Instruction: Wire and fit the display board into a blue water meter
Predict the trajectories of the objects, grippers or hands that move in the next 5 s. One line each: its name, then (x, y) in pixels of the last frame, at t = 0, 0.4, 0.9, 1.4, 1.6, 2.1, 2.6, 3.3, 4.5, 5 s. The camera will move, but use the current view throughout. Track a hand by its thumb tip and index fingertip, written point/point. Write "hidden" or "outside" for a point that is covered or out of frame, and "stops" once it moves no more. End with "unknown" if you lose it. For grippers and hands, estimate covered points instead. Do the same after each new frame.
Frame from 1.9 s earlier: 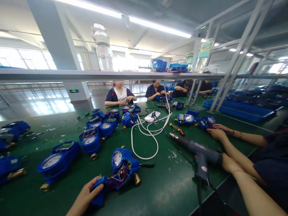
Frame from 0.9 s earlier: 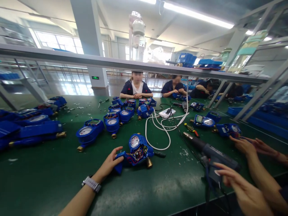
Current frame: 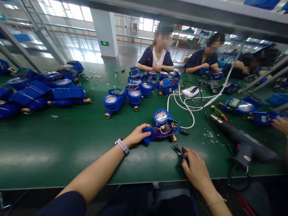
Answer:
blue water meter with open wiring compartment: (162, 127) (163, 126) (164, 130) stops
blue-handled cutting pliers: (182, 154) (176, 156) (159, 159) (173, 166) (181, 165) (161, 163) (165, 164) (186, 161) (172, 150) (172, 147)
left hand: (153, 133)/(152, 127) (153, 132)/(151, 130) (158, 142)/(155, 139) (157, 143)/(154, 142) (160, 146)/(158, 141) (160, 146)/(160, 144) (160, 148)/(161, 144) (161, 147)/(160, 142) (161, 146)/(159, 142) (160, 144)/(160, 141)
right hand: (184, 159)/(184, 158) (173, 160)/(175, 153) (160, 168)/(159, 144) (171, 173)/(170, 151) (178, 174)/(172, 159) (164, 172)/(160, 157) (170, 170)/(164, 159) (183, 167)/(179, 156) (175, 152)/(169, 141) (174, 148)/(168, 139)

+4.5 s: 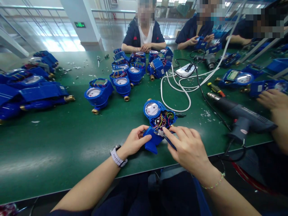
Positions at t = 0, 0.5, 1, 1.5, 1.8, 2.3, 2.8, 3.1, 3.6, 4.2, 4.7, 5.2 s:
blue-handled cutting pliers: (167, 139) (167, 135) (168, 133) (169, 135) (166, 134) (166, 134) (170, 138) (174, 138) (164, 133) (170, 132) (170, 133) (168, 133)
right hand: (170, 140)/(163, 129) (169, 136)/(162, 128) (170, 136)/(160, 128) (173, 137)/(163, 128) (169, 134)/(162, 126) (169, 136)/(161, 127) (172, 137)/(164, 128) (173, 137)/(168, 128) (170, 133)/(161, 126) (168, 132)/(163, 124) (171, 130)/(163, 125) (170, 135)/(164, 127)

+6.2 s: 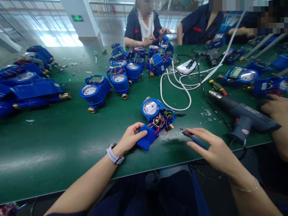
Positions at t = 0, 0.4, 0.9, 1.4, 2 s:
blue-handled cutting pliers: (193, 138) (243, 137) hidden hidden hidden
left hand: (149, 132)/(147, 129) (150, 131)/(148, 127) (152, 131)/(150, 127) (152, 130)/(150, 127) (159, 136)/(157, 134)
right hand: (189, 142)/(185, 131) (245, 135)/(249, 133) outside (273, 94)/(268, 100) (171, 147)/(174, 137)

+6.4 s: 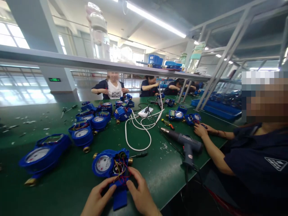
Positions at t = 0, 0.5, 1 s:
right hand: (129, 181)/(128, 169) (138, 182)/(134, 184) (199, 167)/(202, 164)

